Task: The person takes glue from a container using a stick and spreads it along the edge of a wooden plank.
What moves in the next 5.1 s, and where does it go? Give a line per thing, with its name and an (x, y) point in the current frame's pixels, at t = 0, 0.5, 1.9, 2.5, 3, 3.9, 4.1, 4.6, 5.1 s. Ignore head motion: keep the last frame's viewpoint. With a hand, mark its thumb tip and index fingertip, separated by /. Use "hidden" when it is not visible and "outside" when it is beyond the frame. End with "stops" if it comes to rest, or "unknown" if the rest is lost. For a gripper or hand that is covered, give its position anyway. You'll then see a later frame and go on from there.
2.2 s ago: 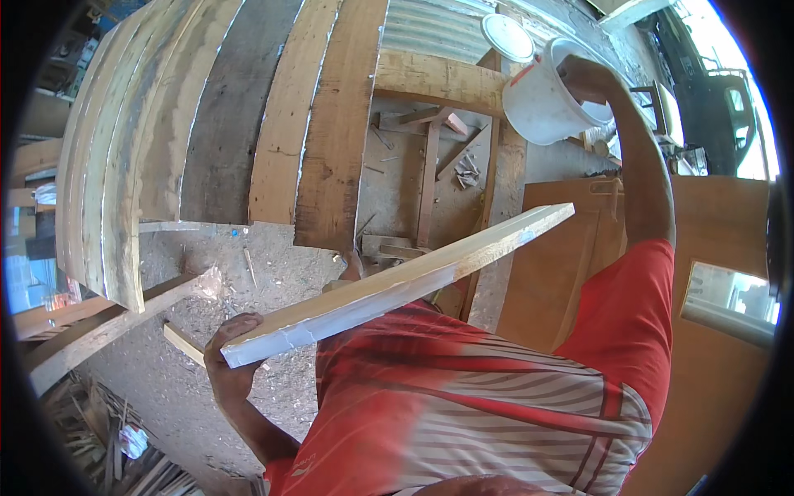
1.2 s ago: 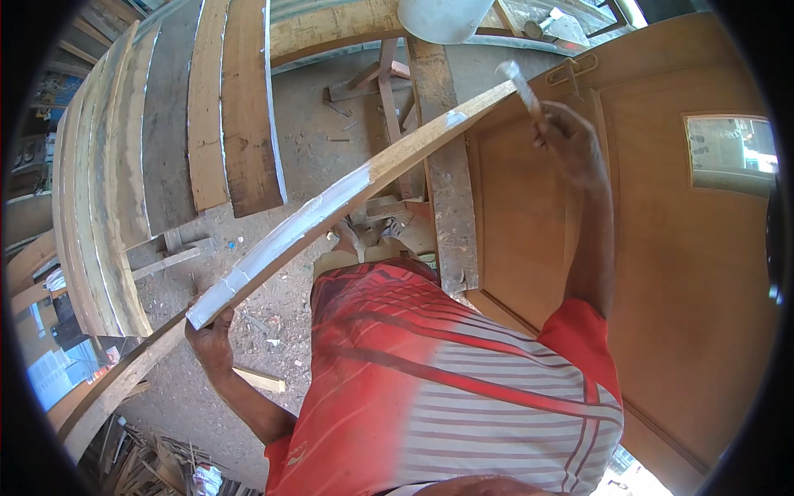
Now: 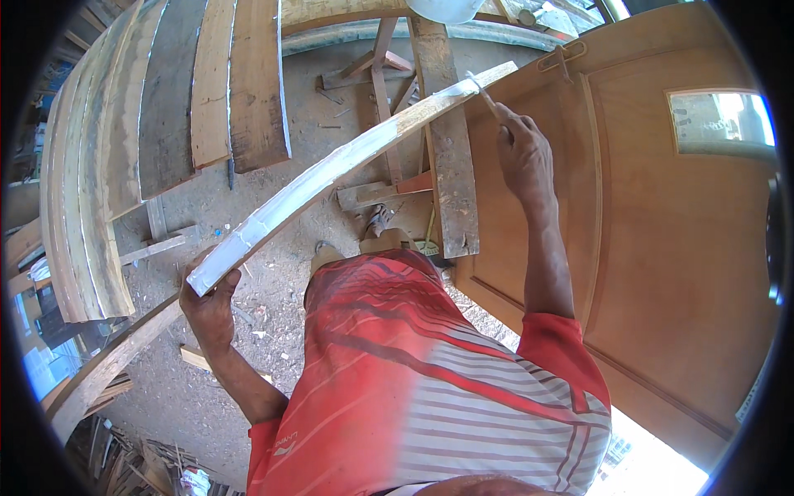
light wooden plank: (347, 160) (349, 150) (333, 179) (334, 172) (333, 176) (330, 193) (333, 206) (324, 221) (312, 211)
thin wooden glue stick: (486, 98) (497, 104) (425, 142) (446, 131) (398, 160) (389, 165) (439, 145) (292, 296) (352, 218)
left hand: (235, 272)/(214, 252) (229, 264)/(209, 249) (247, 278)/(228, 254) (244, 276)/(224, 251) (244, 276)/(225, 252) (251, 277)/(233, 250) (249, 275)/(233, 254) (244, 286)/(243, 262) (263, 276)/(242, 250)
right hand: (504, 129)/(500, 105) (488, 122)/(492, 114) (451, 184)/(443, 158) (470, 165)/(459, 143) (433, 195)/(420, 169) (440, 202)/(419, 181) (473, 162)/(473, 144) (331, 320)/(327, 296) (385, 265)/(370, 232)

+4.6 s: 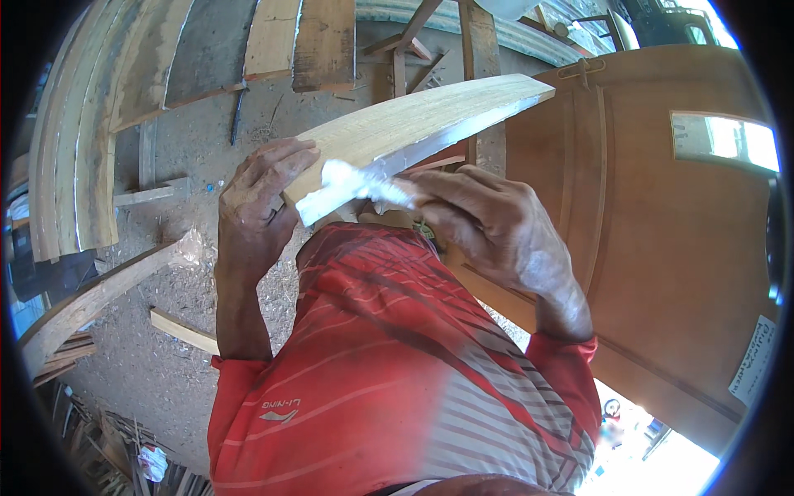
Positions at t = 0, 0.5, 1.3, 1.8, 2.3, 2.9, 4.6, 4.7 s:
light wooden plank: (416, 130) (400, 121) (391, 122) (395, 117) (389, 115) (393, 107) (403, 122) (403, 124)
thin wooden glue stick: (382, 188) (443, 133) (415, 131) (317, 187) (339, 161) (372, 143) (458, 119) (459, 123)
left hand: (291, 194)/(312, 155) (315, 187)/(304, 149) (319, 182)/(307, 144) (314, 187)/(307, 143) (314, 178)/(302, 138) (313, 172)/(298, 128) (303, 171)/(322, 130) (302, 172)/(324, 130)
right hand: (427, 218)/(424, 192) (462, 186)/(461, 148) (436, 196)/(430, 149) (368, 248)/(333, 212) (372, 233)/(354, 184) (401, 220)/(387, 169) (499, 145)/(490, 122) (499, 149)/(490, 130)

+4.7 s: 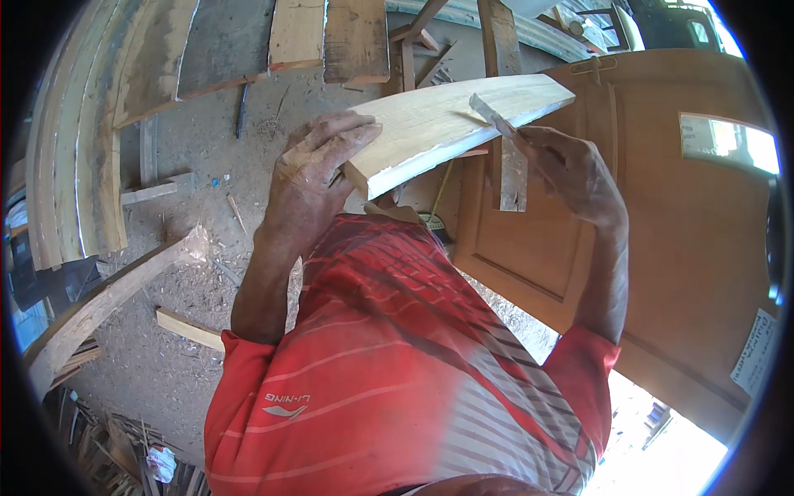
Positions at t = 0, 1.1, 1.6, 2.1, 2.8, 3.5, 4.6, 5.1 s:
light wooden plank: (452, 123) (450, 118) (449, 118) (448, 115) (446, 113) (458, 109) (451, 103) (452, 98)
thin wooden glue stick: (499, 123) (482, 94) (460, 136) (395, 165) (380, 174) (432, 140) (504, 111) (554, 90)
left hand: (344, 168)/(371, 126) (349, 162)/(364, 126) (374, 173)/(362, 129) (376, 173)/(365, 131) (371, 172)/(361, 129) (374, 172)/(354, 135) (349, 178)/(336, 140) (334, 175)/(314, 137)
right hand: (537, 150)/(526, 130) (501, 158)/(495, 121) (479, 195)/(476, 156) (424, 232)/(409, 195) (417, 237)/(400, 203) (449, 215)/(447, 162) (509, 160)/(512, 123) (558, 120)/(558, 107)

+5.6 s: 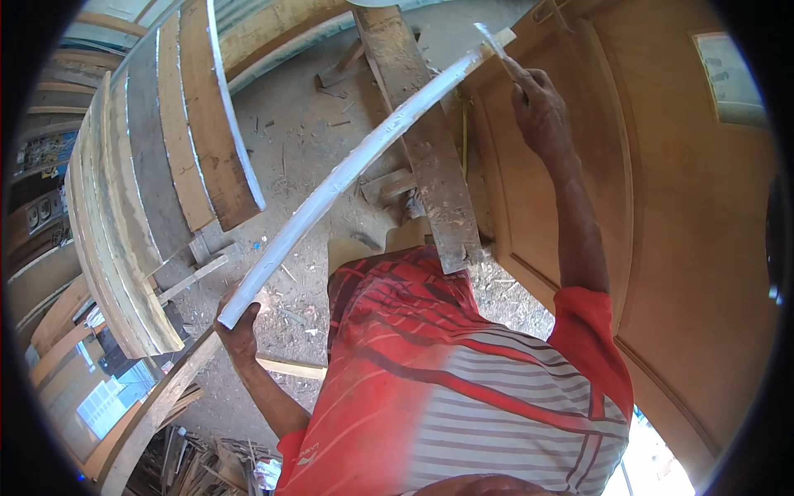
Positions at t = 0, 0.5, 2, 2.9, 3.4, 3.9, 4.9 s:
light wooden plank: (362, 157) (376, 162) (366, 182) (378, 156) (372, 162) (368, 162) (359, 165)
thin wooden glue stick: (499, 51) (520, 59) hidden (530, 47) (527, 65) (511, 66) (507, 67)
left hand: (259, 306)/(238, 287) (260, 306)/(241, 286) (275, 302)/(253, 277) (258, 295)/(241, 273) (257, 301)/(240, 280) (258, 302)/(238, 282) (254, 290)/(236, 266)
right hand: (517, 88)/(511, 64) (541, 100)/(533, 71) outside (550, 81)/(545, 58) (547, 101)/(537, 75) (533, 105)/(522, 80) (528, 105)/(521, 81)

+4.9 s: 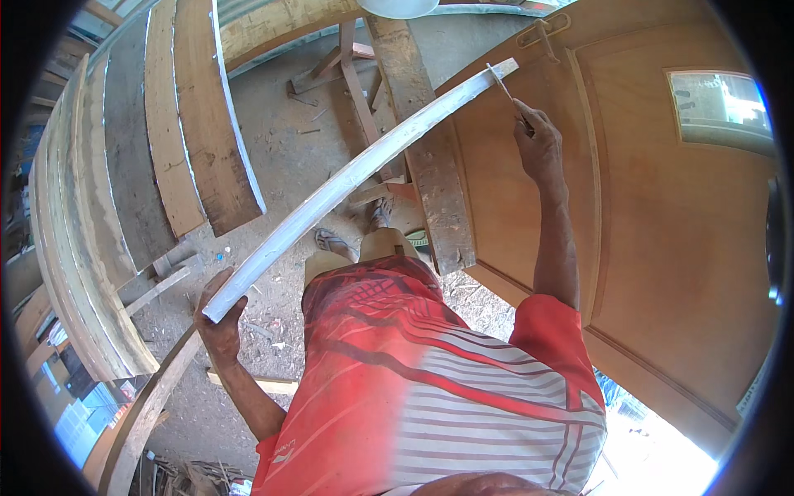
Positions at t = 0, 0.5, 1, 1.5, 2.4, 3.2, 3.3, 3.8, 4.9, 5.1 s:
light wooden plank: (357, 171) (352, 173) (351, 174) (351, 175) (351, 174) (329, 173) (328, 173) (337, 178) (335, 193) (335, 197)
thin wooden glue stick: (504, 89) (421, 158) (493, 99) (410, 161) (440, 138) (386, 122) (367, 137) (432, 89) (445, 134) (441, 135)
left hand: (247, 300)/(225, 275) (245, 299)/(225, 272) (245, 299)/(224, 274) (246, 301)/(225, 275) (243, 299)/(222, 274) (244, 306)/(230, 289) (246, 305)/(232, 289) (250, 303)/(238, 288) stops
right hand: (519, 123)/(515, 102) (456, 187)/(447, 164) (505, 140)/(503, 116) (450, 194)/(437, 171) (466, 176)/(460, 150) (381, 163)/(388, 146) (370, 177)/(373, 158) (443, 135)/(444, 107) (469, 180)/(460, 153) (475, 175)/(464, 151)

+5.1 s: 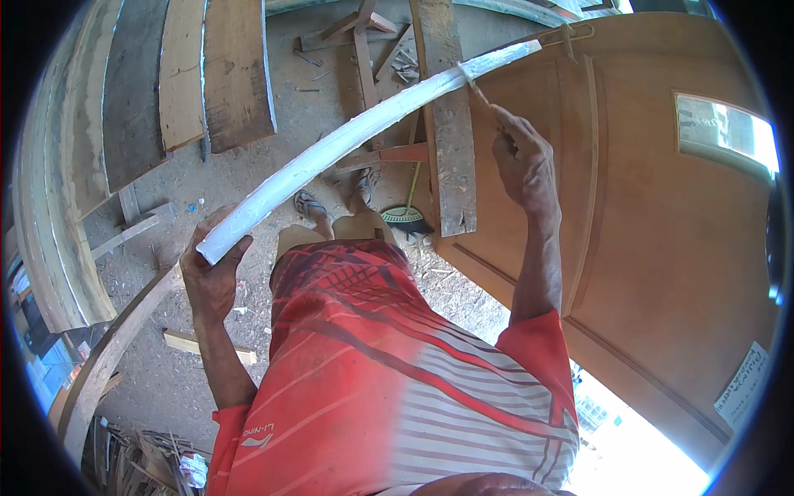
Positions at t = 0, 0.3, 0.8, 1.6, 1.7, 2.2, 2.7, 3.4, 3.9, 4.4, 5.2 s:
light wooden plank: (356, 130) (355, 131) (352, 136) (343, 140) (347, 134) (364, 123) (372, 122) (371, 122) (377, 118) (375, 123) (379, 135)
thin wooden glue stick: (476, 91) (452, 116) (426, 127) (389, 146) (357, 166) (445, 104) (444, 104) (377, 146) (520, 78) (549, 25) hidden
left hand: (247, 240)/(231, 211) (246, 240)/(231, 210) (250, 241)/(235, 212) (252, 239)/(239, 210) (251, 237)/(238, 208) (248, 237)/(232, 209) (245, 237)/(229, 207) (244, 237)/(229, 206) (237, 240)/(220, 210) (236, 244)/(221, 217) (269, 248)/(253, 218)
right hand: (502, 134)/(496, 110) (478, 163)/(469, 134) (454, 182)/(448, 148) (416, 211)/(404, 173) (399, 216)/(384, 180) (467, 158)/(461, 120) (472, 150)/(466, 119) (416, 202)/(406, 157) (530, 115)/(530, 89) (561, 70)/(562, 54) outside

